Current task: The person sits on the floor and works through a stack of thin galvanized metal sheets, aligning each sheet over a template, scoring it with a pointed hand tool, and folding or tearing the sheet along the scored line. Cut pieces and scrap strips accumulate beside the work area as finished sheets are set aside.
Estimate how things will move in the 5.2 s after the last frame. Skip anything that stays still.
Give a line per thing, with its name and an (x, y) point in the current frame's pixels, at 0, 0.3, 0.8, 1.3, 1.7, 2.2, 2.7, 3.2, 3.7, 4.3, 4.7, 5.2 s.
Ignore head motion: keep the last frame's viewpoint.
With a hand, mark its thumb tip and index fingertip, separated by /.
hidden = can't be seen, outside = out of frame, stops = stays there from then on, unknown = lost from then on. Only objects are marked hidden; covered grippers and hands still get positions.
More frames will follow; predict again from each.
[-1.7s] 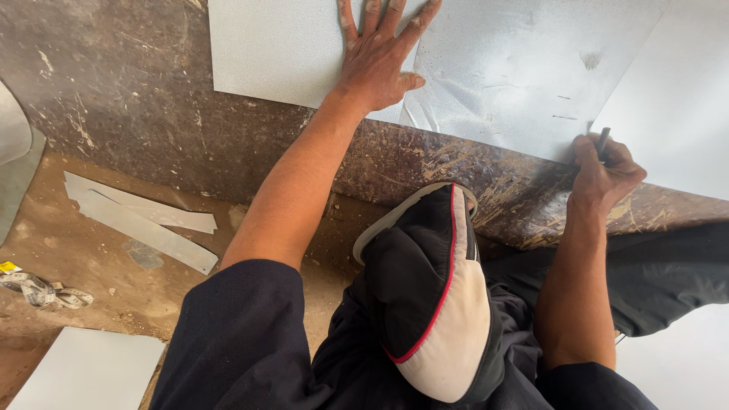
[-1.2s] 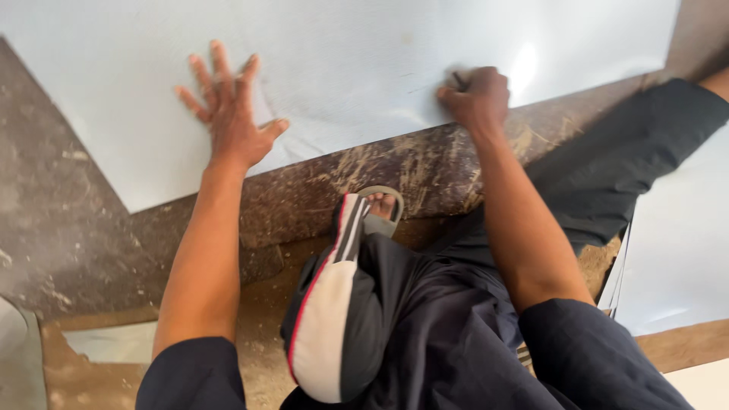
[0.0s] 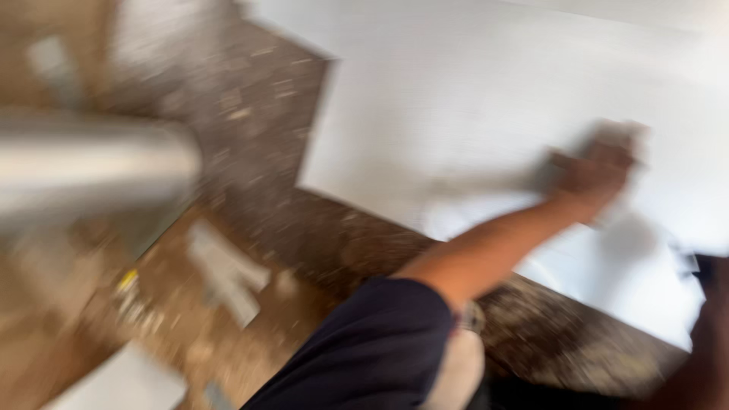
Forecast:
dark pointed metal scribe: (711, 185) outside outside (623, 294) (608, 305) (621, 289) (642, 360) outside (567, 287) (637, 313) (652, 325) (655, 329)
small rectangular metal template sheet: (558, 159) (558, 159) (558, 159) (558, 159) (558, 159) (558, 159) (558, 159) (538, 145) (409, 100) (577, 203) (568, 218) (554, 218)
long galvanized metal sheet: (564, 159) (564, 159) (564, 159) (564, 159) (564, 159) (564, 159) (564, 159) (570, 154) (459, 105) (450, 124) (438, 150) (420, 156)
left hand: (645, 163)/(655, 120) (596, 228)/(642, 146) (600, 230)/(649, 145) (592, 231)/(642, 150) (582, 259)/(617, 192) (564, 292)/(596, 218) (562, 276)/(593, 213) (478, 193)/(473, 148) (377, 152)/(367, 108) (515, 212)/(514, 161) (470, 213)/(489, 148) (468, 213)/(486, 151)

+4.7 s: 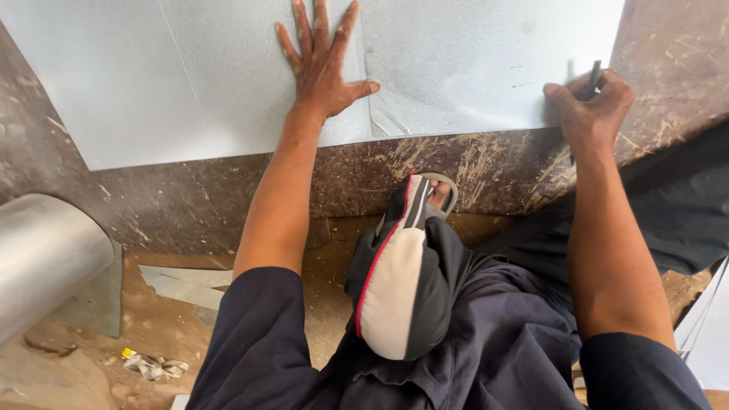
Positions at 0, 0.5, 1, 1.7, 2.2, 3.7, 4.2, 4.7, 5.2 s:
small rectangular metal template sheet: (473, 28) (460, 39) (456, 41) outside stops
long galvanized metal sheet: (313, 40) outside stops
right hand: (560, 87)/(568, 85) (556, 92)/(567, 95) (560, 99)/(568, 101) (557, 81)/(571, 92) stops

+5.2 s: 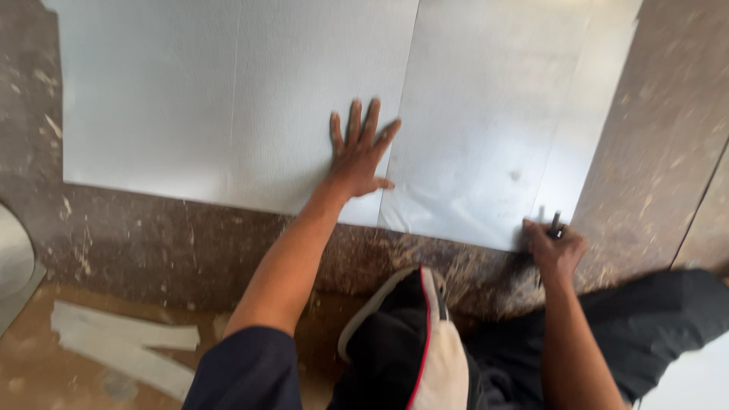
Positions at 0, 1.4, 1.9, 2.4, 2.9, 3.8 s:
dark pointed metal scribe: (552, 232) (526, 228) (586, 190) (623, 45) (548, 242) (549, 219)
left hand: (391, 189)/(399, 121) (513, 177)/(530, 104) (517, 181)/(539, 103) (516, 181)/(542, 105) (504, 181)/(536, 106) (496, 250)/(512, 184)
right hand: (528, 223)/(536, 232) (509, 222)/(516, 233) (596, 167)/(561, 188) (626, 22)/(601, 47) (549, 229)/(532, 250) (546, 211)/(536, 230)

